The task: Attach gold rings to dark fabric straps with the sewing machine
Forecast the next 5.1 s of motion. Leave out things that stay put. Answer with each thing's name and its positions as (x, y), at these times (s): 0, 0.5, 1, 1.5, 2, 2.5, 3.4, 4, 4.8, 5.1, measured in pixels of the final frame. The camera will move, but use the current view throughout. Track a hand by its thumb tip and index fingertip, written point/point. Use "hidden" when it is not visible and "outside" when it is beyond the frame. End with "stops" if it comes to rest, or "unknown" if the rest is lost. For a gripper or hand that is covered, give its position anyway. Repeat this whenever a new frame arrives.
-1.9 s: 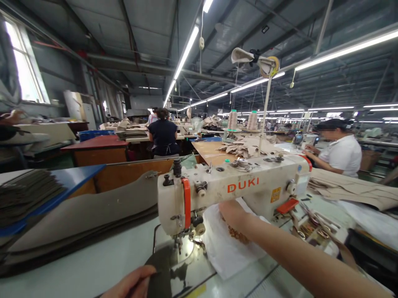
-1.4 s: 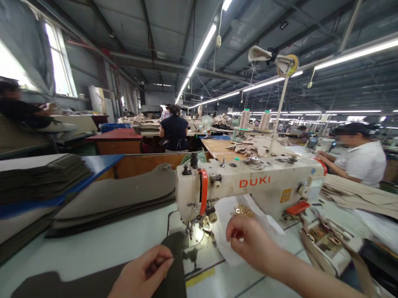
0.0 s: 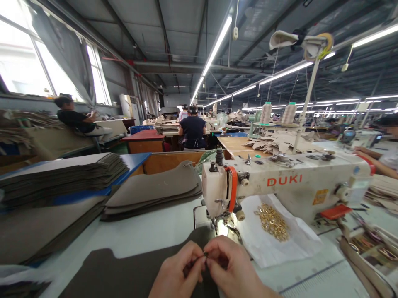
short dark fabric strap: (203, 257) (201, 255) (202, 265) (203, 264) (205, 260) (206, 260) (212, 257) (213, 252) stops
left hand: (203, 262)/(203, 270) (202, 246)/(202, 255) (205, 267)/(200, 264) (200, 270)/(198, 265) (206, 265)/(199, 260) (202, 263)/(201, 262) (205, 260)/(211, 260) (205, 255)/(211, 259) (207, 255)/(212, 264) (207, 254)/(212, 264)
right hand: (213, 264)/(206, 258) (205, 255)/(207, 254) (204, 265)/(207, 262) (210, 266)/(210, 271) (211, 264)/(210, 266) (212, 263)/(210, 266) (213, 257)/(214, 257) (216, 255)/(215, 255) (220, 252)/(216, 257) (225, 267)/(220, 267)

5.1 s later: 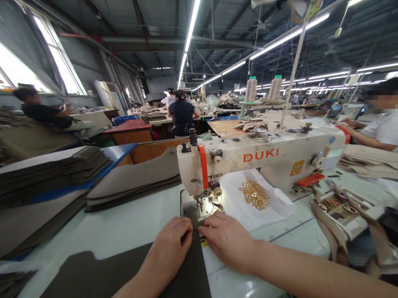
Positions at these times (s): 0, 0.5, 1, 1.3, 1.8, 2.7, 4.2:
dark olive fabric panel: (131, 267) (131, 267) (131, 267) (131, 267) (131, 267) (131, 267) (150, 236)
left hand: (188, 230)/(194, 238) (189, 229)/(195, 236) (189, 229)/(195, 235) (188, 228)/(195, 235) (188, 229)/(195, 236) (190, 226)/(197, 233) (199, 203)/(203, 209)
right hand: (206, 238)/(202, 239) (203, 238)/(201, 239) (210, 253)/(210, 251) (204, 251)/(207, 251) (196, 257)/(202, 252) (198, 255)/(199, 255) (205, 223)/(206, 222)

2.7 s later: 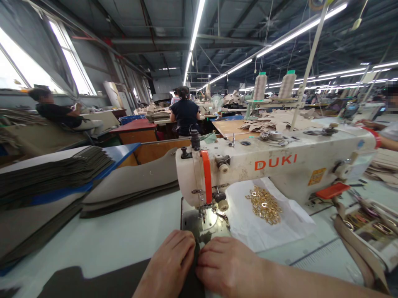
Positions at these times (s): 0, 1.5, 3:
dark olive fabric panel: (127, 282) (148, 246) (146, 247)
left hand: (190, 244)/(198, 252) (201, 216)/(206, 222) (193, 231)/(202, 223)
right hand: (199, 280)/(200, 278) (208, 238)/(209, 236) (208, 246)/(209, 243)

